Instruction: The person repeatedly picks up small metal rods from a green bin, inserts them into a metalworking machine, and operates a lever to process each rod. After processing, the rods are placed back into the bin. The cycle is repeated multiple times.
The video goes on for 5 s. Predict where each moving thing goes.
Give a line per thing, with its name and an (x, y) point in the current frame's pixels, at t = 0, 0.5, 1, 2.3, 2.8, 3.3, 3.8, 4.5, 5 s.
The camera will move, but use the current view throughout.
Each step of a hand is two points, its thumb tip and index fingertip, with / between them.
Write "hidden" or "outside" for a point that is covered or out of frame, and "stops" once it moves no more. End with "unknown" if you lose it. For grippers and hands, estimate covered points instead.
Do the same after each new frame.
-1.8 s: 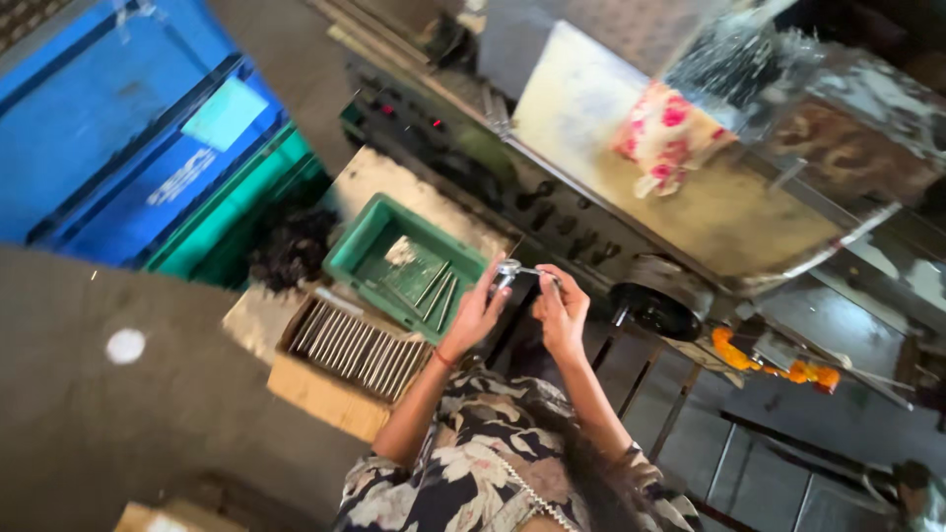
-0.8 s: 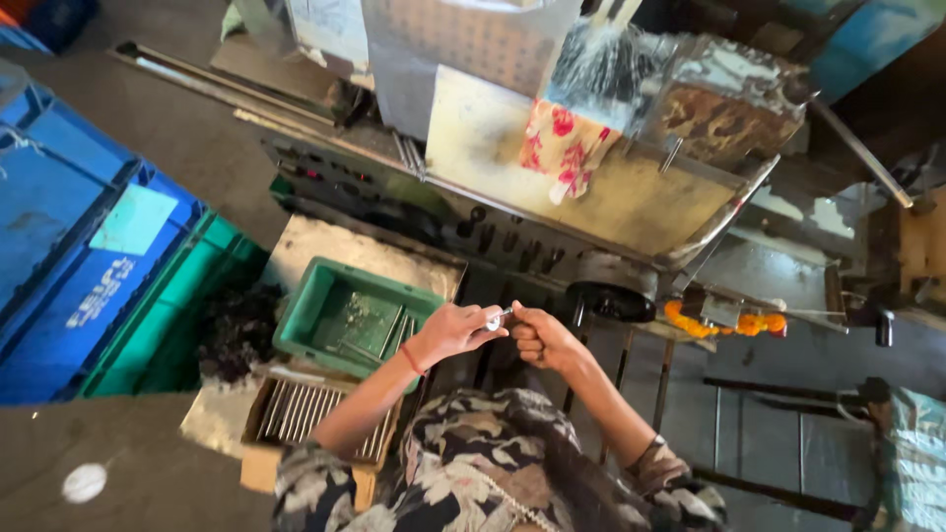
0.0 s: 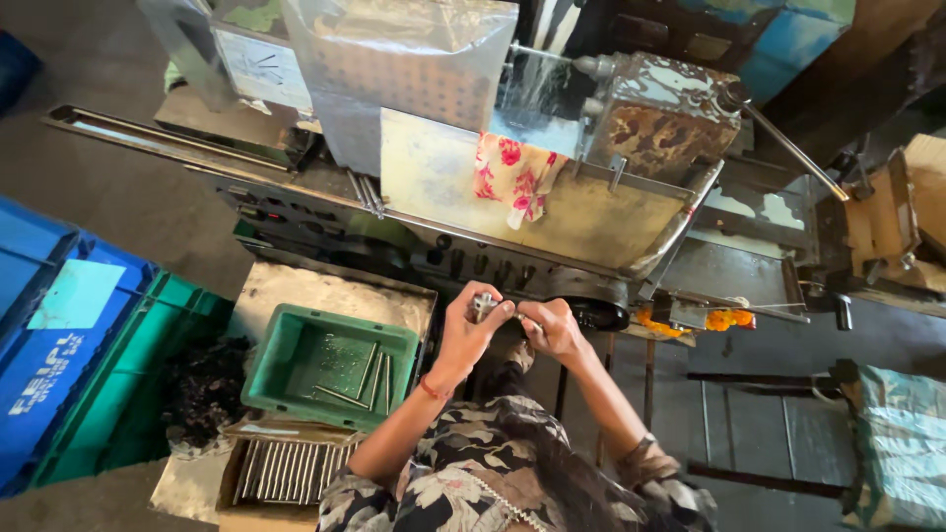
steel rod: (541, 53) (541, 53) (541, 53) (549, 78) (535, 59) (541, 53) (500, 167) (403, 291) (421, 300)
steel rod: (480, 313) (486, 317) (517, 252) (536, 70) (550, 59) (551, 55) (551, 55) hidden hidden
metal lathe dog clamp: (483, 304) (498, 263) (533, 210) (516, 60) (522, 53) (516, 47) (516, 47) hidden hidden
metal lathe dog clamp: (513, 49) (513, 49) (513, 49) (508, 59) (509, 55) (510, 49) (483, 147) (369, 276) (396, 302)
metal snap gauge: (616, 173) (616, 173) (616, 173) (616, 173) (616, 173) (616, 173) (616, 173) (617, 163) (440, 293)
small metal key wrench: hidden (533, 288) (566, 234) hidden hidden hidden hidden hidden hidden
left hand: (512, 306)/(500, 302) (515, 267)/(508, 266) (556, 210)/(547, 212) (539, 49)/(520, 54) (541, 39)/(516, 46) (534, 25)/(518, 32) (499, 153)/(496, 174) (350, 272)/(375, 281) (388, 284)/(386, 274)
right hand: (520, 325)/(520, 309) (526, 303)/(522, 312) (563, 238)/(564, 264) (850, 171)/(841, 199) (839, 186)/(831, 211) (815, 252)/(785, 271) (707, 310)/(694, 321) (615, 158)/(619, 173) (439, 300)/(446, 296)

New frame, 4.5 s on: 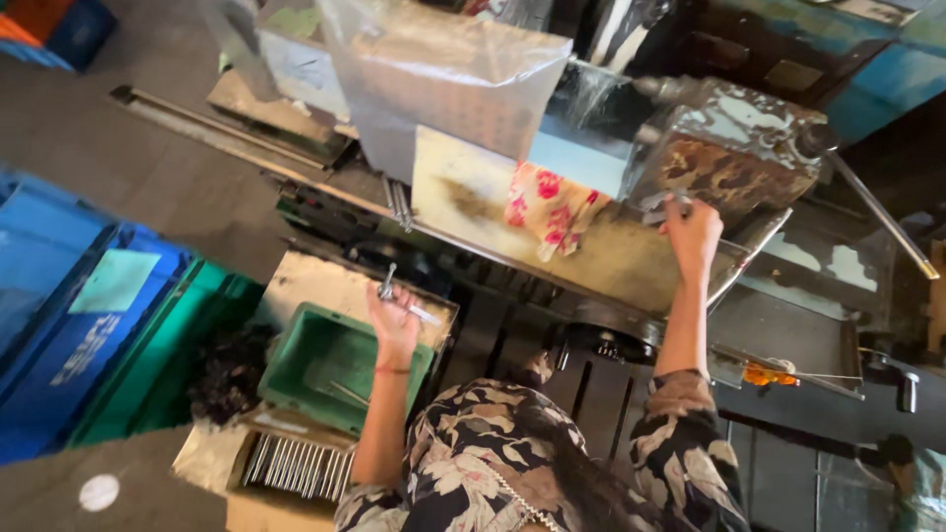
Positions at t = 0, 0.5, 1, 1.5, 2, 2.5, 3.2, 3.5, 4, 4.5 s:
steel rod: (417, 310) (428, 331) (423, 359) (425, 366) (375, 369) (339, 399) (346, 386) (355, 395) (332, 398) (290, 425)
metal lathe dog clamp: (386, 290) (403, 329) (396, 356) (392, 365) (336, 354) (305, 373) (350, 365) (344, 371) (338, 384) (303, 410)
metal snap gauge: (662, 207) (451, 324) (450, 345) (463, 346) (665, 221) stops
left hand: (368, 283)/(392, 295) (402, 305)/(401, 292) (397, 319)/(393, 325) (395, 334)/(392, 332) (350, 330)/(356, 338) (330, 357)/(330, 363) (377, 344)/(374, 349) (369, 340)/(373, 361) (366, 347)/(365, 374) (324, 374)/(329, 393)
right hand: (662, 198)/(665, 214) (449, 330)/(458, 325) (452, 341)/(459, 347) (464, 338)/(472, 344) (652, 212)/(671, 216) (698, 409)/(676, 444) (414, 340)/(412, 356) (398, 338)/(401, 355) (397, 343)/(400, 361) (494, 485)/(490, 496)

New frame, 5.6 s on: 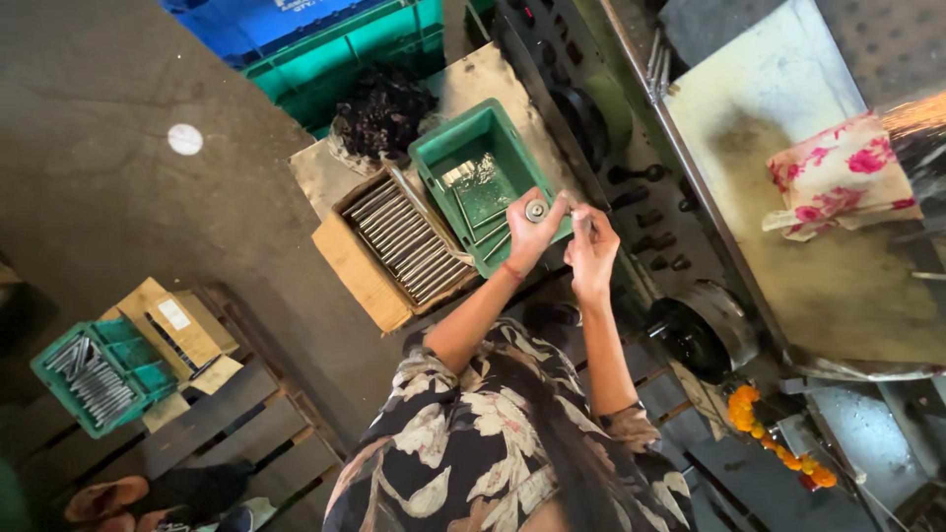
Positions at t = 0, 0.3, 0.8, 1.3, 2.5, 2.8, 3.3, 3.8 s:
steel rod: (535, 214) (539, 236) (551, 227) (509, 240) stops
steel rod: hidden hidden hidden hidden (561, 261) (604, 253) (634, 248) (669, 267)
metal lathe dog clamp: (537, 210) (549, 202) (637, 181) (618, 274) (591, 234) (613, 248) (642, 242) (676, 263)
left hand: (566, 195)/(545, 218) (562, 199)/(559, 201) (560, 234)/(551, 232) (444, 221)/(450, 219) (579, 246)/(589, 220) (615, 258)/(618, 236) (661, 264)/(653, 254) (697, 286)/(686, 276)
right hand: (580, 215)/(573, 211) (577, 200)/(578, 197) (662, 203)/(661, 202) (653, 293)/(645, 288) (618, 257)/(615, 248) (643, 280)/(636, 271) (660, 285)/(650, 287) (684, 307)/(696, 301)

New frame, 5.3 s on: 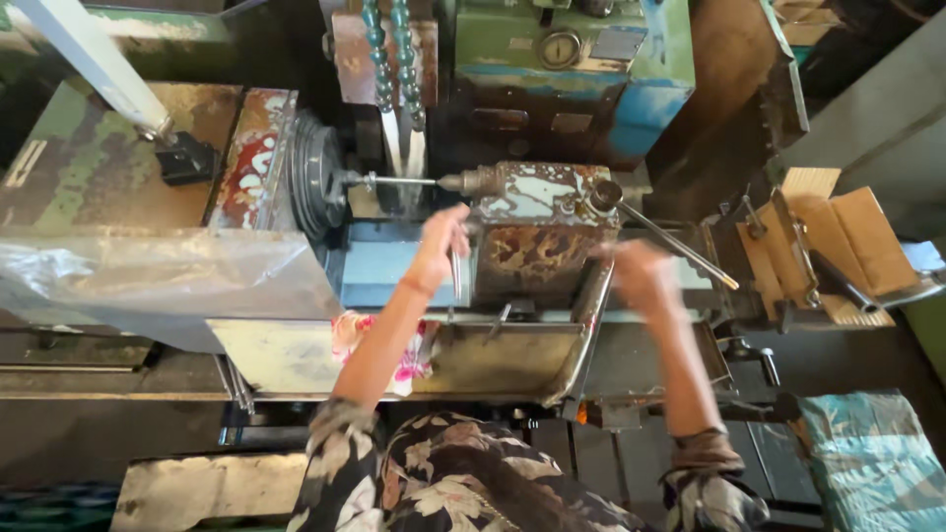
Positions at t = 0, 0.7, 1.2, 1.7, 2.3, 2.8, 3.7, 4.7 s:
steel rod: (402, 180) (408, 195) (390, 192) (390, 192) (425, 405) (321, 513) (328, 502) hidden
steel rod: (455, 269) (420, 214) (406, 184) (408, 179) (392, 190) stops
metal lathe dog clamp: (368, 180) (375, 182) (357, 190) (357, 191) (404, 370) (301, 479) (296, 482) (295, 475)
metal lathe dog clamp: (461, 226) (395, 193) (374, 180) (374, 178) (354, 189) stops
tailstock lever: (677, 245) (668, 243) (670, 237) (668, 239) (674, 267) stops
left hand: (464, 204)/(458, 214) (403, 173)/(394, 175) (390, 170)/(369, 169) (389, 167)/(371, 170) (434, 369)/(436, 369) (319, 471)/(324, 482) (312, 467)/(321, 480) (313, 443)/(320, 454)
right hand: (617, 259)/(599, 250) (720, 255)/(721, 272) (728, 244)/(728, 260) (723, 259)/(726, 273) (474, 415)/(473, 396) (504, 438)/(492, 440) (512, 430)/(489, 445) (556, 421)/(533, 409)

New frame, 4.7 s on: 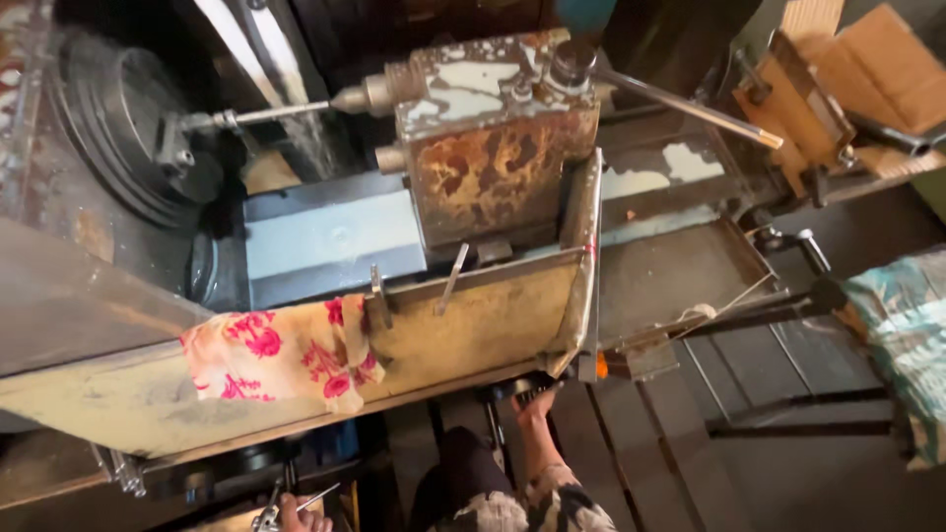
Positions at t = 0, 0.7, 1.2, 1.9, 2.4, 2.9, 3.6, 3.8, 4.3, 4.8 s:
steel rod: hidden (334, 473) (388, 410) outside outside outside outside outside outside outside
metal lathe dog clamp: (269, 516) (303, 438) (390, 393) outside outside outside outside outside outside outside
left hand: (282, 470)/(294, 481) (327, 419)/(340, 432) (405, 393)/(407, 394) (296, 518)/(286, 518) outside outside outside outside outside outside
right hand: (575, 365)/(544, 358) (681, 354)/(664, 345) (629, 378)/(604, 379) (353, 501)/(335, 496) outside outside outside outside outside outside

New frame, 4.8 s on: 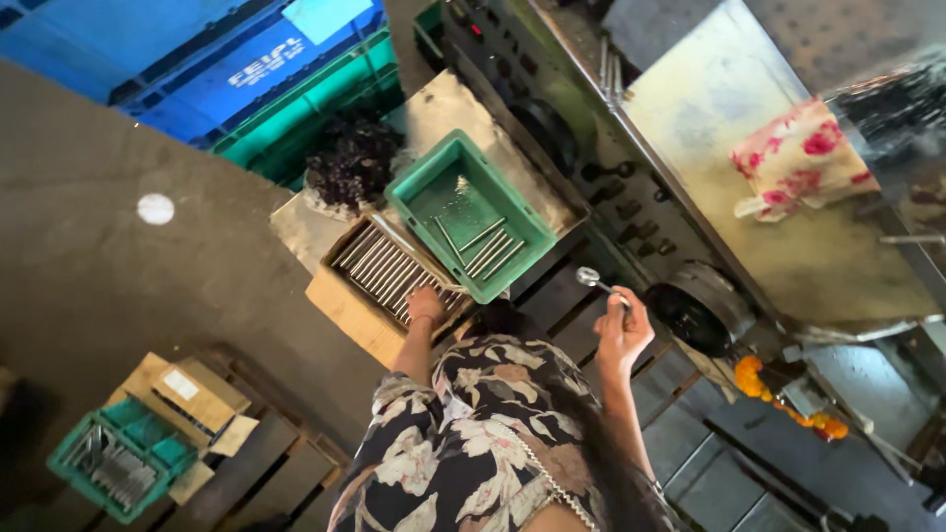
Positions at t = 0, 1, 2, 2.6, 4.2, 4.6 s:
steel rod: hidden (630, 308) (677, 307) (669, 347) (600, 269) (596, 248)
metal lathe dog clamp: (593, 279) (660, 276) (683, 305) (733, 320) (633, 228) (635, 211)
small metal key wrench: hidden hidden (708, 343) (744, 365) hidden hidden
left hand: (443, 294)/(435, 283) (663, 286)/(664, 267) (710, 326)/(701, 313) (744, 335)/(737, 329) (637, 215)/(620, 230) (640, 198)/(627, 207)
right hand: (613, 297)/(614, 290) (690, 311)/(681, 302) (701, 341)/(713, 335) (730, 375)/(715, 373) outside outside

